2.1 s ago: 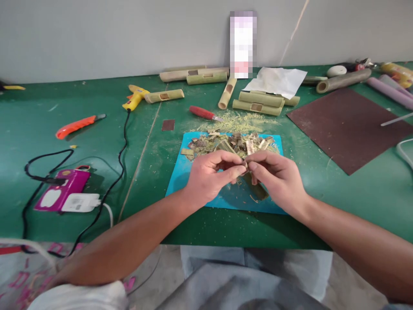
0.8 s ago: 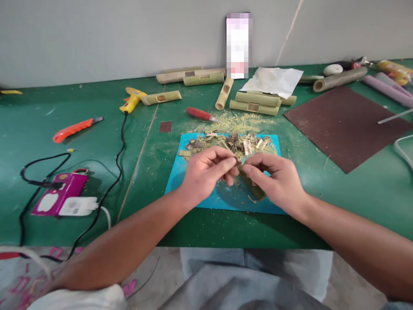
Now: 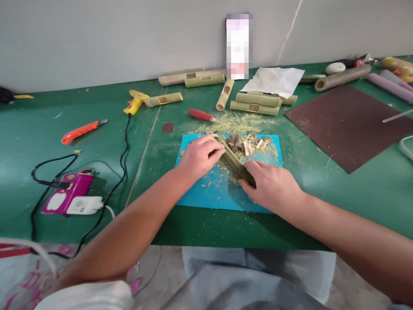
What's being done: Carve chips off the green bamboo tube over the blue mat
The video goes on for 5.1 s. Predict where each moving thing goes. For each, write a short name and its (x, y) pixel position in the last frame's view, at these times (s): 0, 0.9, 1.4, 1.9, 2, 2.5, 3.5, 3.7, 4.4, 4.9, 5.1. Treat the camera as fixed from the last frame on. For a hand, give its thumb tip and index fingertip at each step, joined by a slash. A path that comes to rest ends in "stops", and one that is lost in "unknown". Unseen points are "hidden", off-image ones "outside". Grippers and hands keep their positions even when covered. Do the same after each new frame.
left hand: (224, 149)/(225, 150) (218, 143)/(216, 147) (221, 148)/(222, 147) (221, 150)/(224, 148) (221, 150)/(223, 148) (229, 157)/(230, 157) (229, 155)/(229, 157) (225, 150)/(227, 152) (218, 138)/(218, 142) (220, 145)/(221, 146) (219, 147)/(220, 150)

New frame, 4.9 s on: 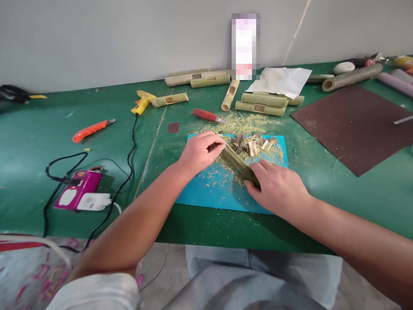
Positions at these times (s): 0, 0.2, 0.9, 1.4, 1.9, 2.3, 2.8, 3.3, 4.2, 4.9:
green bamboo tube: (241, 165) (239, 164) (241, 166) (243, 166) (240, 162) (242, 165) (245, 171) (235, 157) (240, 164) (237, 159)
left hand: (224, 145)/(225, 146) (224, 147)/(225, 150) (234, 160)/(233, 163) (224, 150)/(225, 152) (223, 144)/(225, 144) (239, 161)/(236, 166) (239, 161)/(237, 165) (240, 163)/(236, 170) (238, 160)/(235, 166) (239, 162)/(234, 169)

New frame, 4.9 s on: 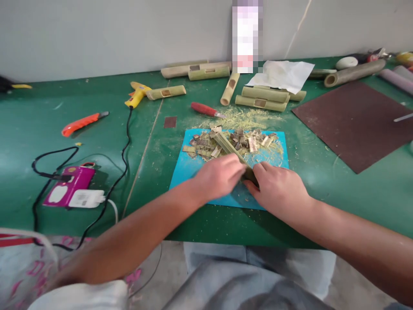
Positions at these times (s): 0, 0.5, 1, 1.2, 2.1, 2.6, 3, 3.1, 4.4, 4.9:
green bamboo tube: (236, 155) (237, 155) (237, 155) (236, 155) (240, 162) (239, 162) (234, 153) (240, 162) (241, 164) (236, 158)

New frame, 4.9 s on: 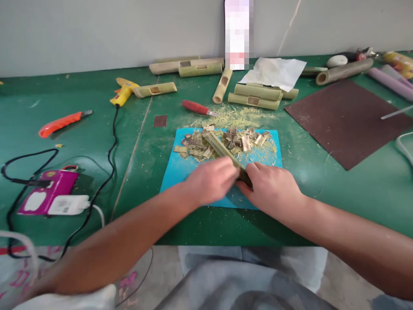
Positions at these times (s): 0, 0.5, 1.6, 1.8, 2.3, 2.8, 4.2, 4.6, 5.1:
green bamboo tube: (230, 158) (230, 160) (234, 165) (234, 165) (234, 163) (235, 164) (234, 162) (228, 154) (228, 151)
left hand: (233, 162)/(228, 170) (234, 167)/(229, 174) (224, 156)/(230, 155) (223, 154)/(230, 155) (221, 149)/(227, 142) (231, 159)/(230, 156) (230, 161)/(229, 162) (233, 167)/(231, 168) (230, 163)/(228, 165)

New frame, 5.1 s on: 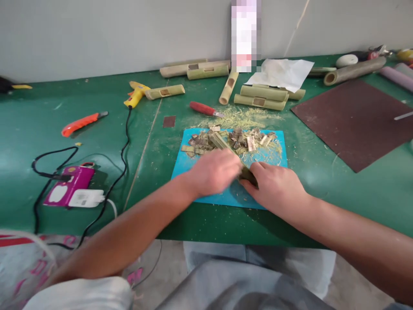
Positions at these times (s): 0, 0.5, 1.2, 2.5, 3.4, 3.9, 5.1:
green bamboo tube: (232, 151) (241, 167) (238, 162) (241, 167) (237, 163) (236, 162) (234, 160)
left hand: (234, 162)/(232, 164) (235, 160)/(235, 162) (233, 157)/(233, 160) (234, 158)/(232, 161) (223, 139)/(224, 143) (224, 143)/(224, 144) (213, 137)/(218, 137)

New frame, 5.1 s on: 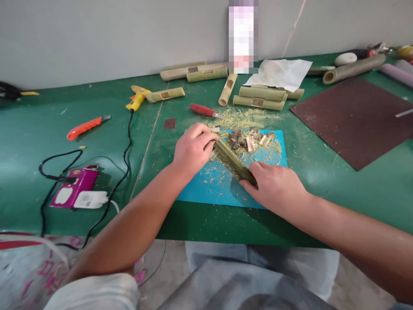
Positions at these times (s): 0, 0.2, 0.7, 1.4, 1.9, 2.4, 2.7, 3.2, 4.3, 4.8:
left hand: (213, 138)/(218, 139) (214, 142)/(220, 142) (211, 141)/(218, 142) (217, 148)/(219, 143) (216, 142)/(218, 142) (229, 154)/(230, 154) (231, 159)/(235, 157) (224, 149)/(225, 148) (229, 160)/(231, 158) (224, 155)/(225, 151)

